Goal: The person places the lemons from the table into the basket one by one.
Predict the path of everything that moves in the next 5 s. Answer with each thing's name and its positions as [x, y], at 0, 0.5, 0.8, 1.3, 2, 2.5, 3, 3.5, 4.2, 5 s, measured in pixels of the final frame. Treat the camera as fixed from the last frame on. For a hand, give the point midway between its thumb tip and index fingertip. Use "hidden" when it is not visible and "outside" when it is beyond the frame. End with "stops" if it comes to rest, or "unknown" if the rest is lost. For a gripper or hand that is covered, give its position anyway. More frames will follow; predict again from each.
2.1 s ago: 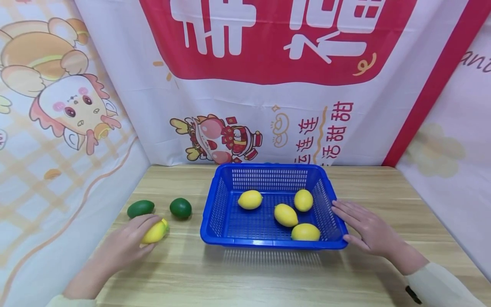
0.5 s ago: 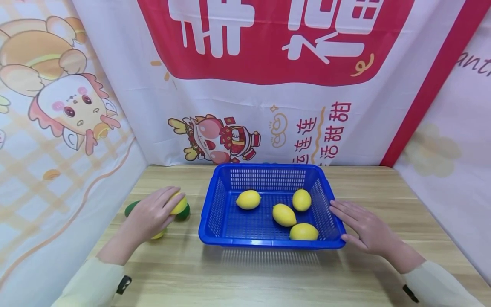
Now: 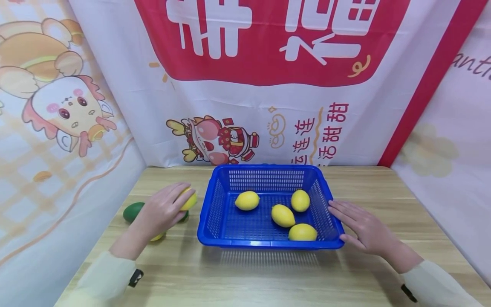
yellow lemon: [186, 200] [201, 196] [210, 197] [222, 198] [237, 203] [239, 206] [238, 207] [271, 221] stops
left hand: [188, 201] [203, 197] [212, 198] [225, 200] [239, 204] [241, 206] [240, 208] [239, 207] [236, 202] [199, 186]

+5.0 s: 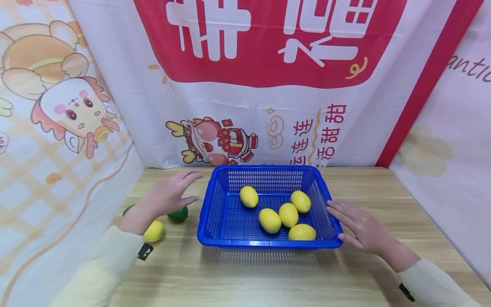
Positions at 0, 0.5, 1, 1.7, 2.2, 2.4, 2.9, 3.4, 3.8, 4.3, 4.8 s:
dark green lemon: [178, 212] [178, 212] [178, 212] [180, 213] [180, 213] [181, 213] [181, 212] [181, 202] [184, 192] [185, 185] [188, 181]
left hand: [199, 187] [186, 195] [183, 207] [182, 212] [181, 212] [181, 212] [182, 212] [183, 201] [184, 191] [185, 185] [189, 180]

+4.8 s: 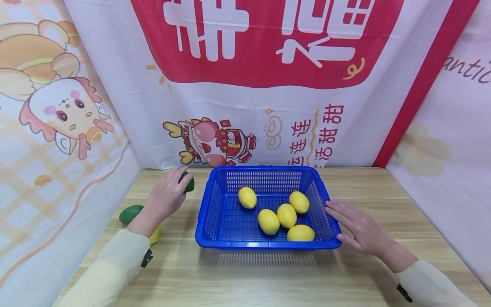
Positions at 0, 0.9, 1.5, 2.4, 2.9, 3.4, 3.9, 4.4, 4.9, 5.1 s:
dark green lemon: [186, 182] [203, 183] [220, 184] [234, 199] [234, 203] [234, 203] [231, 214] stops
left hand: [187, 181] [204, 182] [222, 186] [236, 200] [236, 204] [236, 204] [235, 203] [230, 198] [212, 190] [203, 191]

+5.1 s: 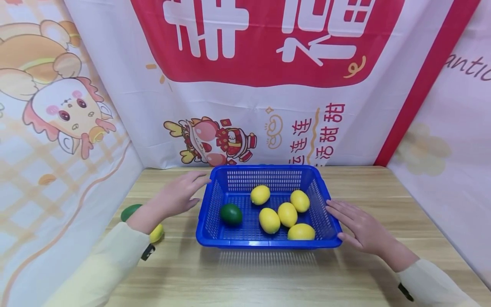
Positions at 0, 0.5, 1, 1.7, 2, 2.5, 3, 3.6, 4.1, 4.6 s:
yellow lemon: [155, 233] [155, 233] [155, 233] [155, 233] [154, 232] [154, 232] [156, 232] [156, 230] [164, 218] [169, 202]
left hand: [204, 190] [183, 196] [166, 207] [162, 227] [160, 232] [157, 233] [159, 233] [158, 230] [167, 217] [171, 204]

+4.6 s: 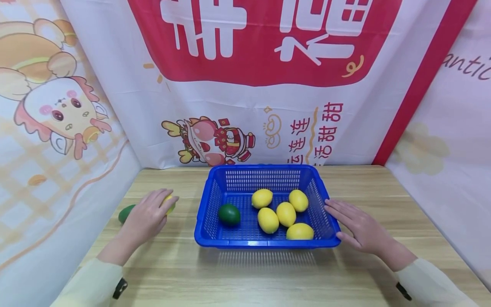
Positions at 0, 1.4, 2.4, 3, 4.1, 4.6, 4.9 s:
yellow lemon: [166, 204] [191, 185] [224, 182] [234, 186] [236, 194] [237, 195] [243, 199]
left hand: [169, 204] [193, 186] [226, 186] [236, 189] [238, 196] stops

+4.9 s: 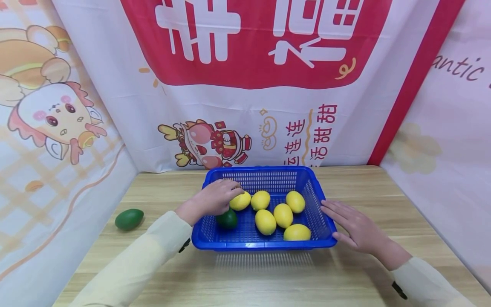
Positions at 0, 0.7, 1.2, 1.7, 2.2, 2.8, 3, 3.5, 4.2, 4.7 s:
left hand: [235, 198] [230, 196] [217, 192] [196, 191] [166, 197] [150, 207] [147, 209] [143, 215] [142, 219] [137, 222]

